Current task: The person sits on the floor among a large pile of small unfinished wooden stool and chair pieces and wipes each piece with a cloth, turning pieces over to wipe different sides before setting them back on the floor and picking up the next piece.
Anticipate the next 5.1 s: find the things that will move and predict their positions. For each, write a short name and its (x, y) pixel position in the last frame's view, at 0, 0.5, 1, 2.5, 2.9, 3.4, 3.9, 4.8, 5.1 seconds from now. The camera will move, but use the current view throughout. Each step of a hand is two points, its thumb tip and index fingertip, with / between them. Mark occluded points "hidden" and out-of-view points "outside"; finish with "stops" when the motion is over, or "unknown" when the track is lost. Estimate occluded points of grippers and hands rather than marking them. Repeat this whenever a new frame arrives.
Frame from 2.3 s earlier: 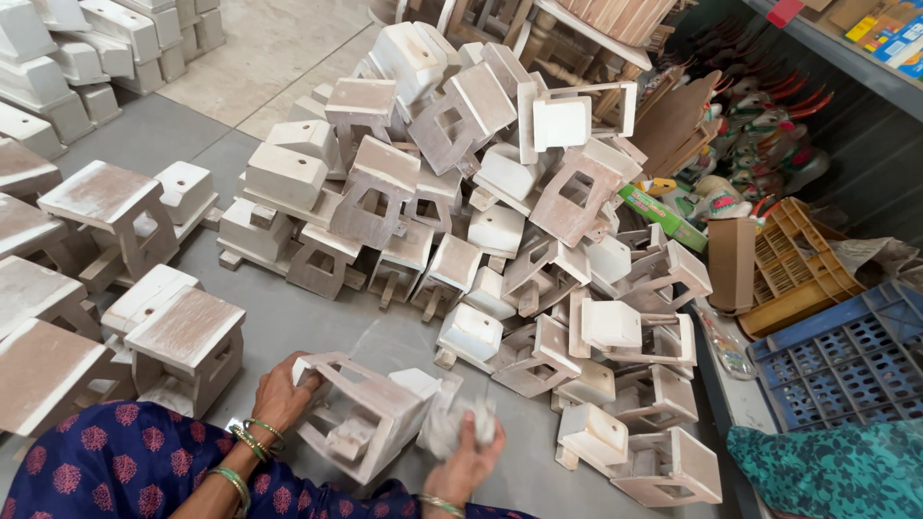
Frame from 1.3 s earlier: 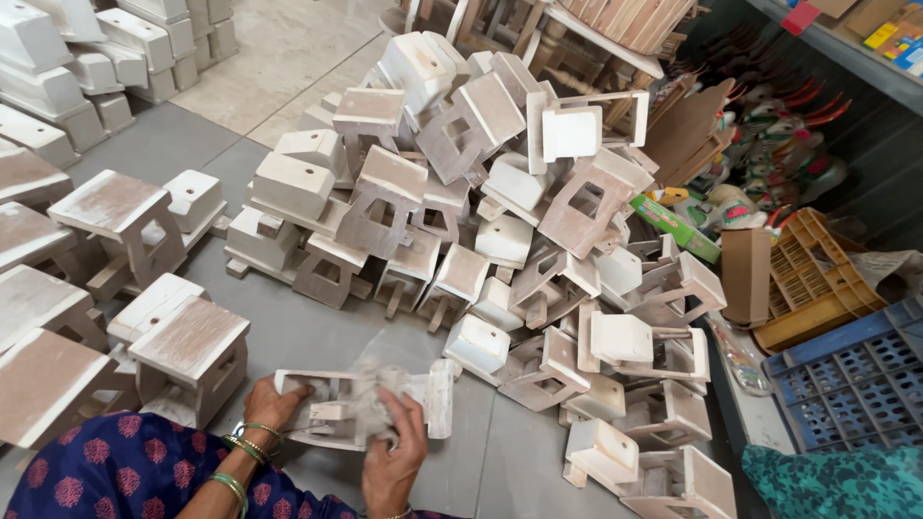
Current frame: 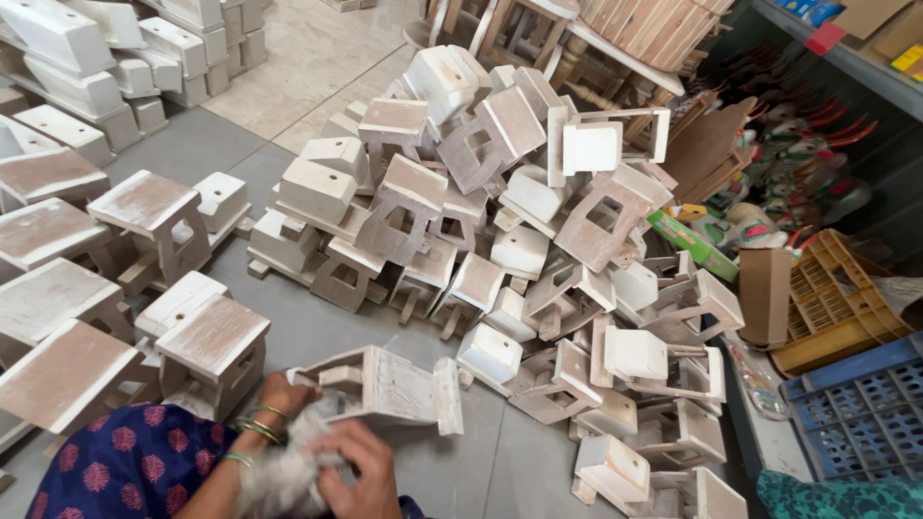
wooden toy tractor body with white hood: (375, 389) (356, 393) (354, 393) (358, 396) (358, 396) (355, 400) stops
grey wiping cloth: (291, 464) (403, 397) (411, 391) (419, 418) (403, 399) (375, 390) (411, 388) (431, 415) (468, 460)
left hand: (332, 380)/(312, 375) (319, 379)/(290, 373) (320, 380)/(292, 374) (315, 378)/(296, 365) (318, 385)/(291, 379) (314, 385)/(293, 377) (308, 377)/(298, 364) (301, 369)/(289, 364) (300, 367)/(286, 365)
right hand: (344, 464)/(328, 446) (406, 418)/(408, 397) (431, 396)/(435, 369) (443, 414)/(436, 396) (385, 399)/(407, 377) (367, 413)/(370, 383) (399, 393)/(406, 375) (438, 437)/(441, 412) (471, 447)/(474, 425)

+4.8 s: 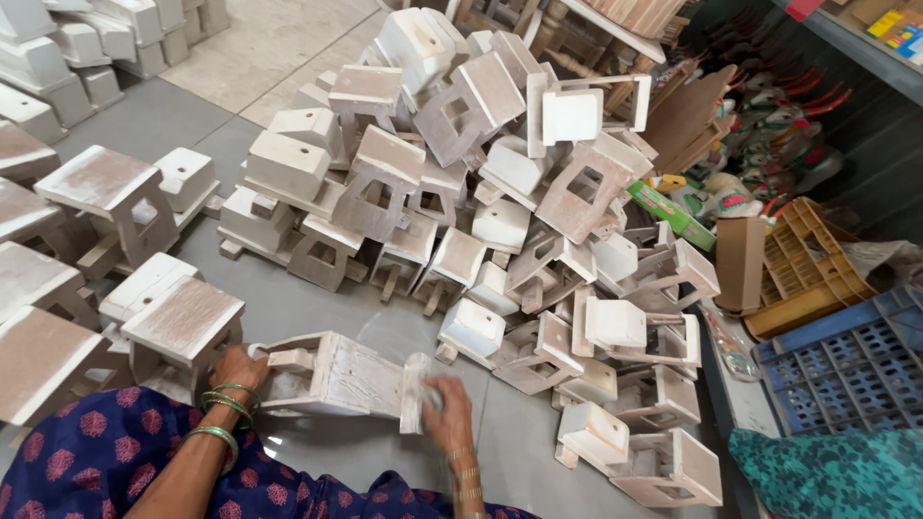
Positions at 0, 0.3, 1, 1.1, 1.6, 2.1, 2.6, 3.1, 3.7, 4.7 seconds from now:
grey wiping cloth: (420, 385) (458, 427) (448, 413) (443, 405) (468, 417) (431, 468) (419, 388) (389, 379) (360, 393) (380, 382)
right hand: (427, 407)/(429, 382) (461, 414)/(463, 393) (447, 402)/(447, 381) (439, 389)/(446, 367) (467, 408)/(471, 385) (425, 465)/(420, 439) (399, 411)/(411, 397) (382, 374)/(394, 356) (360, 404)/(370, 380) (386, 409)/(400, 368)

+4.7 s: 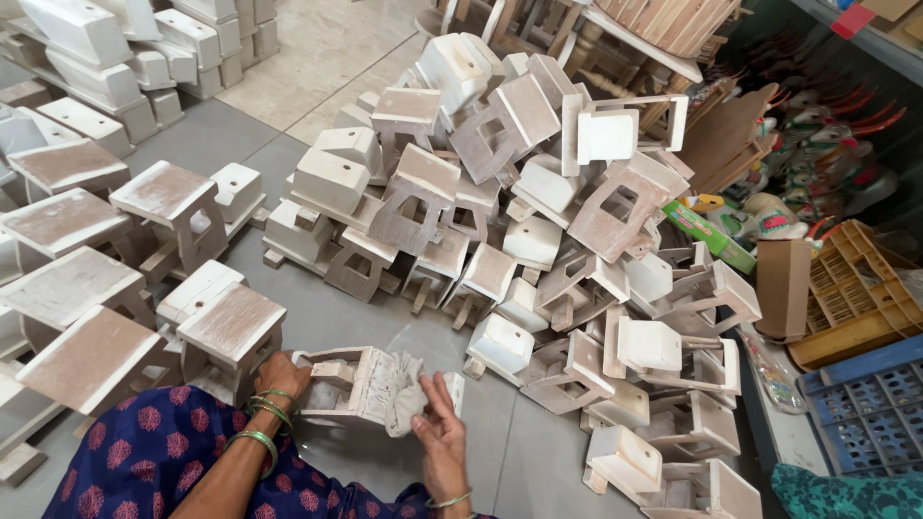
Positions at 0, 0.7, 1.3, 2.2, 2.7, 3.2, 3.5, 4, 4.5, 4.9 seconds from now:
wooden toy tractor body with white hood: (371, 388) (369, 393) (372, 394) (369, 399) (372, 398) (386, 390) (398, 392) (387, 395) stops
grey wiping cloth: (405, 392) (446, 391) (438, 396) (412, 410) (437, 404) (478, 463) (460, 430) (476, 416) (467, 429) (406, 448)
left hand: (316, 362)/(306, 353) (318, 361)/(310, 350) (320, 361)/(311, 347) (320, 363)/(311, 351) (320, 366)/(311, 352) (343, 340)/(336, 330) (360, 346)/(375, 324) (342, 351)/(368, 323) (336, 359)/(370, 326) (331, 355)/(370, 330)
right hand: (410, 419)/(424, 378) (427, 394)/(460, 377) (429, 406)/(456, 380) (406, 421)/(419, 395) (425, 422)/(440, 407) (488, 454)/(488, 445) (461, 441)/(470, 423) (468, 432)/(484, 412) (465, 447)/(476, 420) (397, 459)/(406, 437)

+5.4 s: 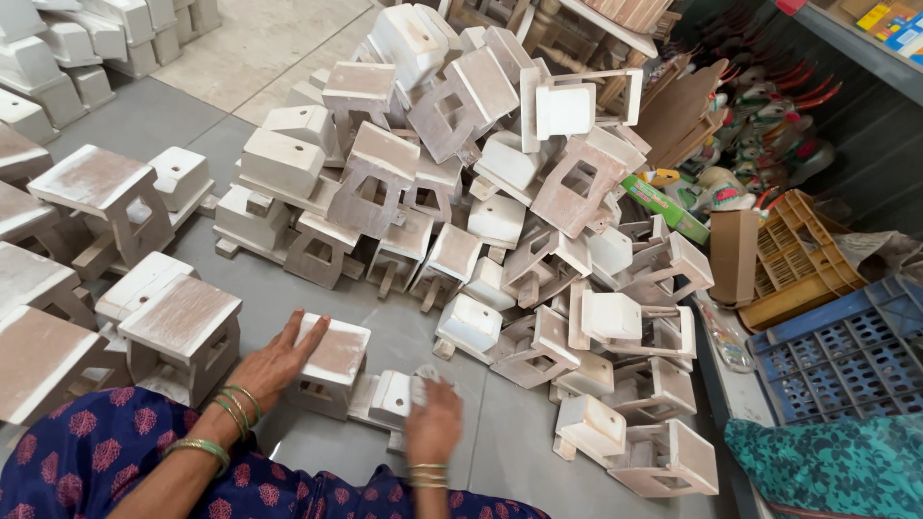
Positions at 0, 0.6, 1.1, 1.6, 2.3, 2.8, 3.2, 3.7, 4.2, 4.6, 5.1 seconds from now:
wooden toy tractor body with white hood: (358, 382) (354, 383) (380, 393) (372, 393) (386, 386) (399, 385) (412, 394) (424, 393) (428, 392) (425, 393) (416, 388)
grey wiping cloth: (425, 386) (390, 384) (390, 347) (376, 348) (401, 385) (421, 378) (405, 348) (436, 311) (483, 321) (447, 315) (460, 353)
left hand: (268, 367)/(327, 312) (324, 327)/(294, 312) (316, 335)/(357, 346) (304, 332)/(349, 349) (350, 412)/(364, 375) (351, 426)/(369, 400) (349, 438)/(369, 409) (351, 445)/(369, 422) (359, 438)/(374, 414) (358, 443)/(365, 420) (354, 436)/(370, 414)
right hand: (419, 406)/(428, 378) (398, 425)/(384, 392) (378, 380)/(385, 345) (373, 379)/(370, 347) (410, 391)/(395, 372) (435, 402)/(422, 373) (426, 354)/(409, 335) (438, 312)/(442, 295) (480, 334)/(484, 306) (434, 314)/(436, 310) (461, 358)/(463, 343)

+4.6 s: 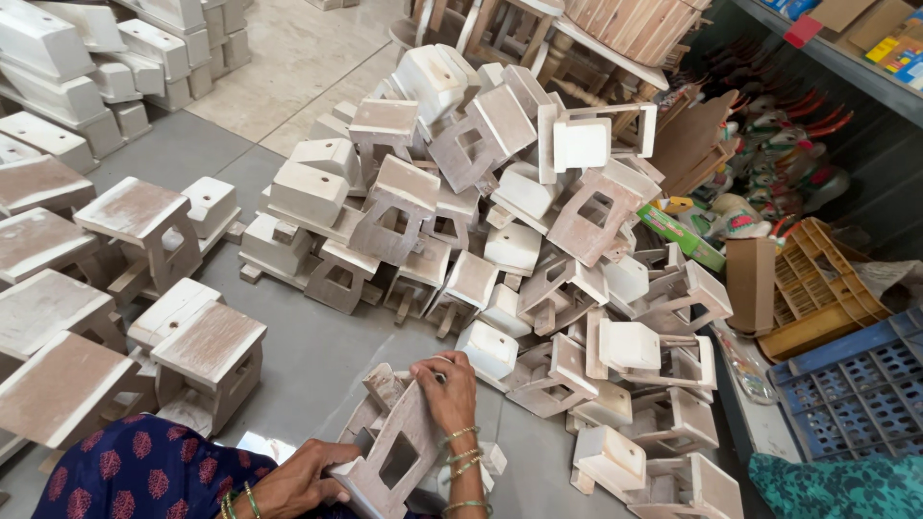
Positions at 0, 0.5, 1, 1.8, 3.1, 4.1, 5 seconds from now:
wooden toy tractor body with white hood: (408, 448) (401, 443) (401, 447) (399, 441) (391, 435) stops
grey wiping cloth: (434, 371) (445, 407) (418, 363) (444, 401) (452, 424) (468, 406) (466, 427)
left hand: (344, 497)/(352, 473) (340, 489)/(357, 468) (339, 491)/(355, 460) (337, 484)/(352, 462) (335, 469)/(349, 435) (330, 470)/(344, 441) (337, 452)/(344, 422)
right hand: (422, 369)/(425, 365) (446, 412)/(449, 398) (412, 361)/(418, 352) (440, 412)/(439, 392) (456, 439)/(447, 413) (473, 425)/(471, 401) (469, 457)/(466, 427)

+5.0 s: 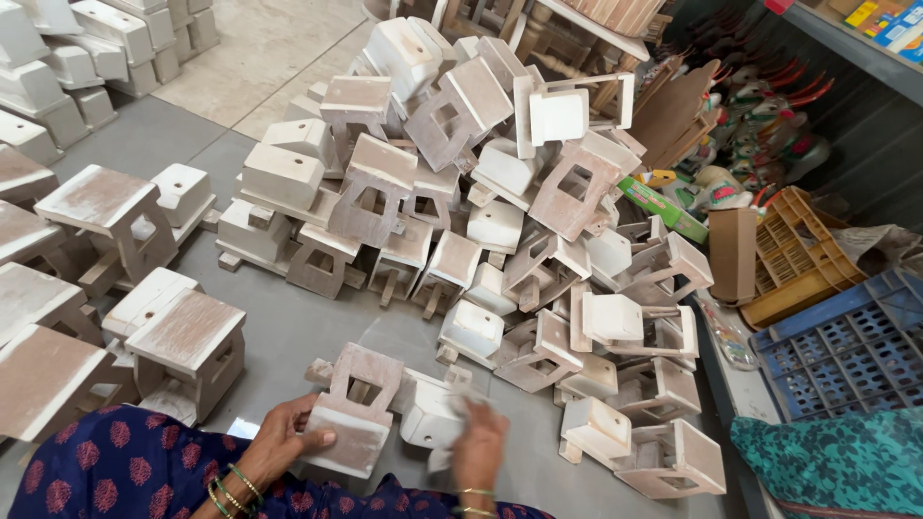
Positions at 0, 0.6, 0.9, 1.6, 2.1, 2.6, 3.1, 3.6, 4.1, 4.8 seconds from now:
wooden toy tractor body with white hood: (382, 412) (372, 396) (366, 394) (361, 391) (316, 355) (314, 351) (289, 327) stops
grey wiping cloth: (464, 404) (461, 416) (445, 423) (428, 381) (547, 466) (606, 454) (540, 466) (413, 418) (379, 410) (417, 417)
wooden toy tractor body with white hood: (640, 450) (640, 450) (640, 450) (640, 450) (640, 450) (675, 482) (621, 509) (436, 445) stops
left hand: (333, 433)/(339, 403) (326, 347)/(332, 350) (309, 344)/(310, 358) (315, 336)/(314, 353) (309, 290)/(290, 312) (324, 328)/(288, 264) (295, 306)/(254, 261) (348, 465)/(362, 375) (365, 448)/(366, 384) (363, 457)/(366, 394)
right hand: (468, 433)/(464, 403) (472, 399)/(472, 376) (450, 397)/(450, 372) (422, 422)/(412, 372) (566, 436)/(577, 419) (585, 442)/(619, 422) (529, 474)/(557, 450) (411, 433)/(406, 412) (371, 455)/(356, 418) (396, 439)/(385, 404)

